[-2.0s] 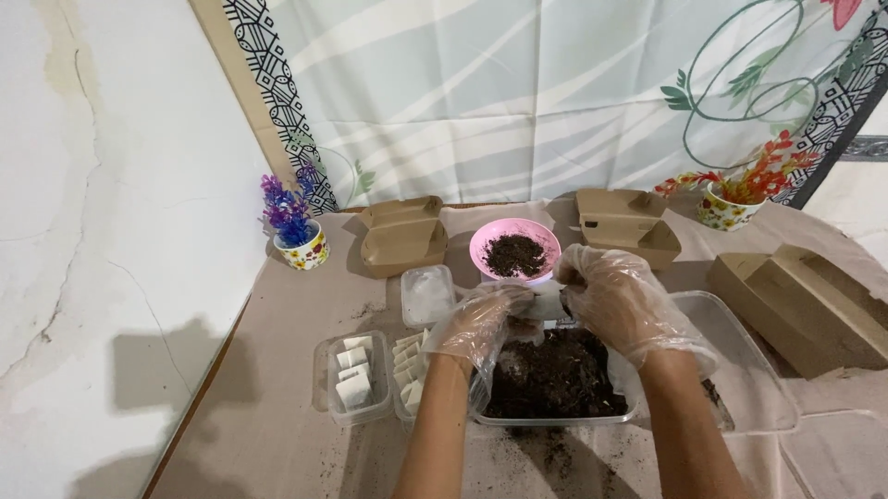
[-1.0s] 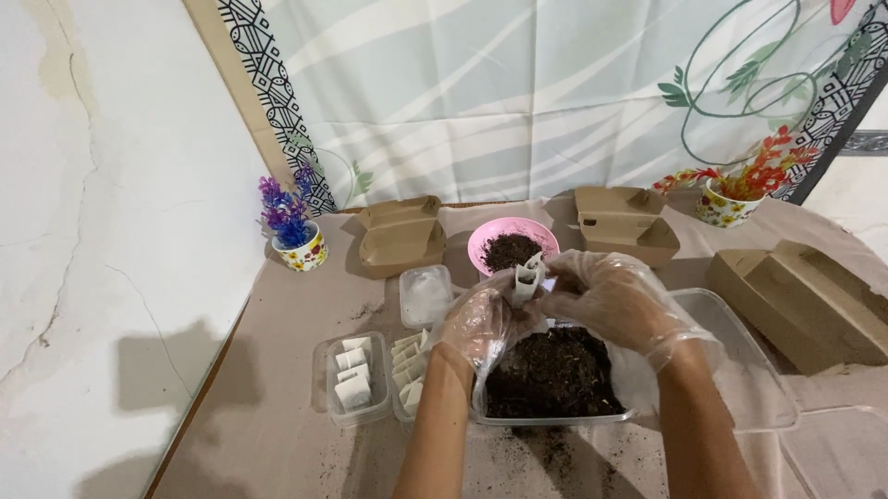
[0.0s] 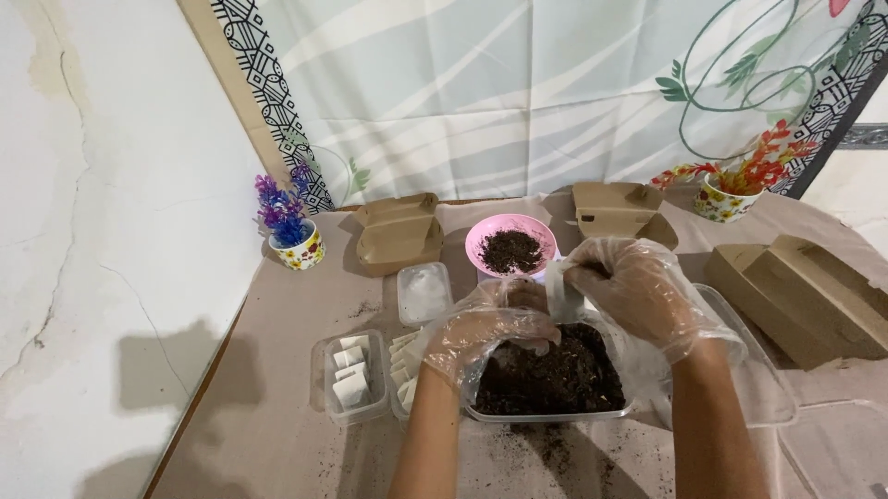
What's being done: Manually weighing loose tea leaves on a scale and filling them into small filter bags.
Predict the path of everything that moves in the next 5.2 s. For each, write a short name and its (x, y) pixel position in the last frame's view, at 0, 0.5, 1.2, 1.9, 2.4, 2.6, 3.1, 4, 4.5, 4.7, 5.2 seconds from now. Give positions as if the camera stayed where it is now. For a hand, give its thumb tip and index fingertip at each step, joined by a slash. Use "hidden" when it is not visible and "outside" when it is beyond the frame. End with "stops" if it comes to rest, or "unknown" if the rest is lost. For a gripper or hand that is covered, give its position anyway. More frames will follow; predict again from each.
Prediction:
filled white tea filter bag: (559, 290) (550, 285) (559, 297) (548, 321) (540, 293) (541, 291) (545, 293) (537, 279) (536, 272) (526, 270) (546, 260)
left hand: (531, 319)/(541, 303) (555, 313)/(557, 308) (543, 320)/(552, 305) (538, 286)/(546, 280) (544, 295)/(542, 288) (542, 290)/(541, 279) (551, 282)/(537, 272) (539, 280)/(535, 278) (509, 263)/(519, 262) (498, 252)/(521, 248) (472, 260)/(501, 253)
right hand: (572, 272)/(567, 275) (557, 279)/(560, 286) (565, 280)/(562, 290) (554, 302)/(540, 303) (556, 288)/(543, 281) (559, 299)/(533, 263) (547, 276)/(541, 274) (546, 276)/(530, 272) (532, 265)/(538, 273) (530, 271)/(533, 273) (573, 260)/(581, 258)

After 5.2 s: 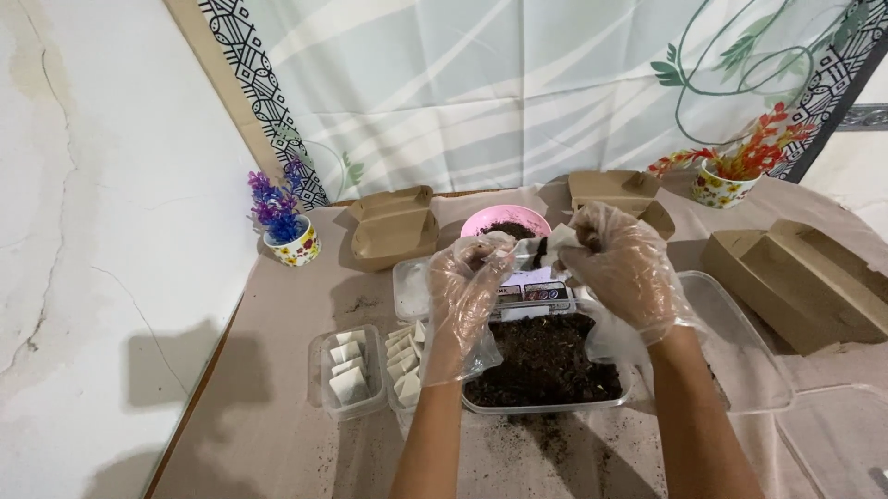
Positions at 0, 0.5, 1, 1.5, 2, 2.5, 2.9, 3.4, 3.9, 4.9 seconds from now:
filled white tea filter bag: (537, 252) (529, 240) (525, 232) (519, 247) (523, 242) (530, 245) (532, 252) (538, 255) (545, 255) (520, 251)
left hand: (461, 254)/(491, 246) (520, 267)/(503, 251) (528, 253)/(502, 253) (491, 237)/(475, 244) (531, 237)/(523, 234) (477, 245)/(508, 231) (537, 240)/(538, 251) (516, 239)/(515, 240) (536, 243)/(525, 248) (520, 244)/(506, 236)
right hand: (565, 252)/(572, 249) (553, 243)/(564, 230) (572, 239)/(562, 240) (534, 250)/(536, 250) (506, 246)/(512, 246) (535, 238)/(535, 231) (531, 232)/(538, 226) (534, 240)/(537, 234) (536, 240)/(534, 228) (516, 245)/(518, 243)

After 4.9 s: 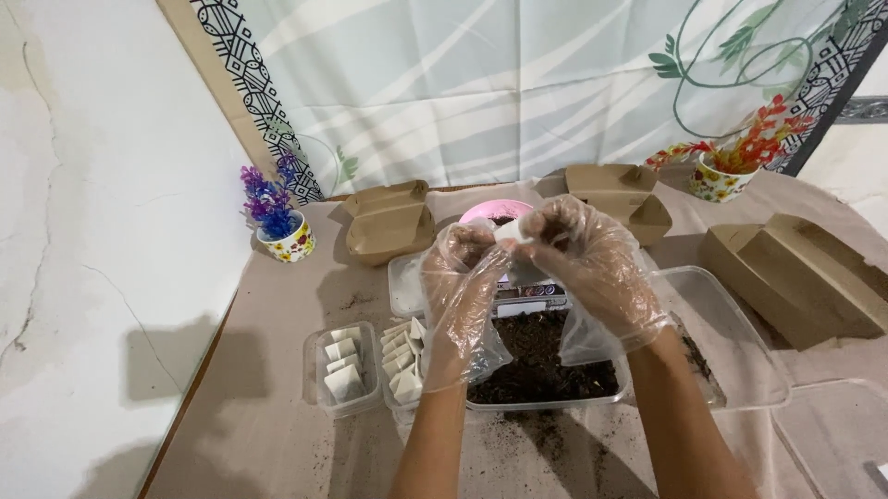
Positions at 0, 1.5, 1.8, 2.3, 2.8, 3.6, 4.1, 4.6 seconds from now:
filled white tea filter bag: (519, 249) (529, 262) (530, 264) (539, 267) (535, 274) (544, 280) (537, 281) (527, 276)
left hand: (519, 243)/(505, 235) (528, 241)/(519, 232) (541, 243)/(526, 233) (530, 255)/(533, 252) (531, 260)/(524, 248) (547, 263)/(542, 256) (556, 258)/(539, 259) (534, 253)/(528, 251)
right hand: (515, 244)/(517, 242) (531, 240)/(530, 235) (530, 238)/(530, 233) (525, 247)/(527, 238) (531, 252)/(524, 245) (531, 248)/(529, 244) (537, 245)/(531, 247) (537, 249)/(535, 259)

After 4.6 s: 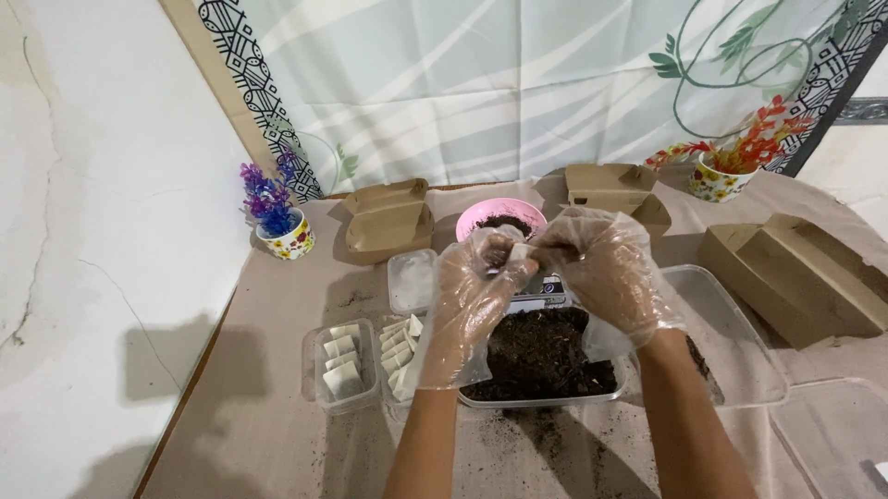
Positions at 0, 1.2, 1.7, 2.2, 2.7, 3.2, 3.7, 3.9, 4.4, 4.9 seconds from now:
filled white tea filter bag: (526, 268) (369, 339) (359, 358) (348, 382) stops
empty white tea filter bag: hidden hidden hidden hidden hidden hidden (604, 222) (561, 247) (507, 258) (508, 251)
left hand: (532, 248)/(526, 247) (454, 277)/(490, 250) (458, 240)/(484, 225) (399, 245)/(424, 212) (488, 232)/(492, 227) (486, 224)/(492, 240) (453, 235)/(468, 225) (513, 251)/(505, 222) (513, 247)/(504, 257) (500, 228)/(496, 240)
right hand: (536, 245)/(534, 254) (501, 296)/(515, 292) (493, 295)/(502, 289) (492, 297)/(497, 288) (586, 244)/(589, 242) (572, 246)/(577, 241) (604, 212)/(605, 213) (566, 221)/(554, 227) (518, 266)/(515, 261) (531, 269)/(523, 276)

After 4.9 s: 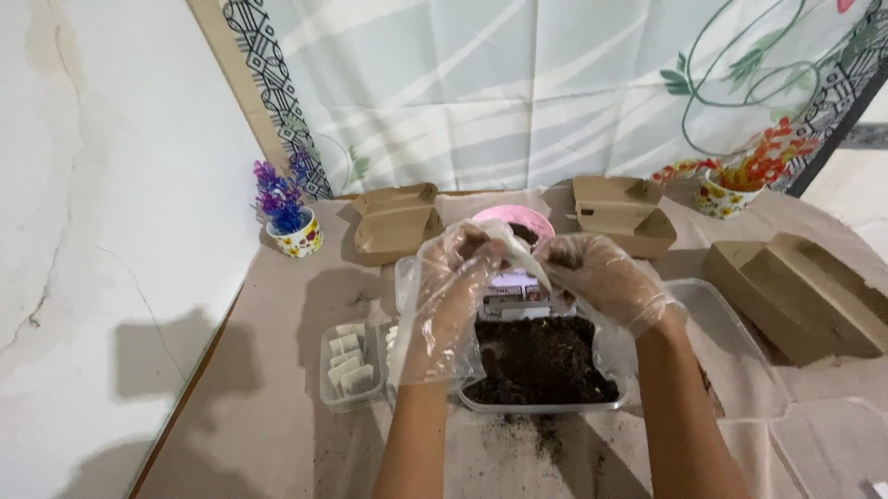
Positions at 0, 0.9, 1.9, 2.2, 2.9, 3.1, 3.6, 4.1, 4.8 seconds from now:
empty white tea filter bag: (519, 255) (518, 245) (520, 281) (527, 259) (532, 255) (531, 254) (530, 254) (528, 255) (527, 261)
left hand: (514, 232)/(509, 244) (535, 241)/(520, 245) (504, 262)/(505, 247) (507, 275)/(518, 263) (458, 245)/(487, 223) (505, 247)/(512, 241) (535, 241)/(524, 250) (495, 255)/(511, 245) (448, 272)/(502, 236)
right hand: (540, 274)/(532, 280) (526, 263)/(530, 280) (519, 263)/(513, 252) (521, 246)/(521, 249) (534, 242)/(525, 236) (546, 237)/(535, 246) (552, 226)/(544, 233) (548, 230)/(537, 243) (534, 238)/(531, 243)

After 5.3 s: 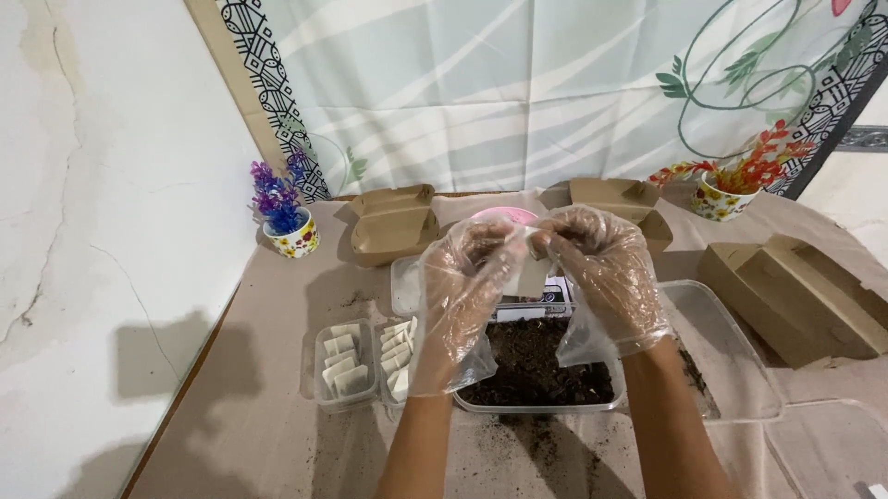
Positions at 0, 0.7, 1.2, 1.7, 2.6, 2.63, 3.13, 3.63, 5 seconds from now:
empty white tea filter bag: (527, 263) (526, 227) (519, 235) (519, 238) (511, 236) (511, 236) (512, 238) (512, 241) (522, 233)
left hand: (468, 258)/(484, 226) (490, 246)/(498, 239) (537, 252)/(532, 243) (548, 260)/(526, 243) (526, 247)/(512, 250) (525, 249)/(512, 251) (528, 242)/(515, 254) (507, 245)/(501, 238) (547, 253)/(527, 249)
right hand: (533, 231)/(531, 232) (536, 228)/(538, 228) (525, 246)/(518, 245) (521, 248)/(521, 235) (522, 249)/(519, 243) (522, 249)/(519, 243) (525, 251)/(519, 241) (521, 256)/(517, 236) (534, 239)/(529, 244)

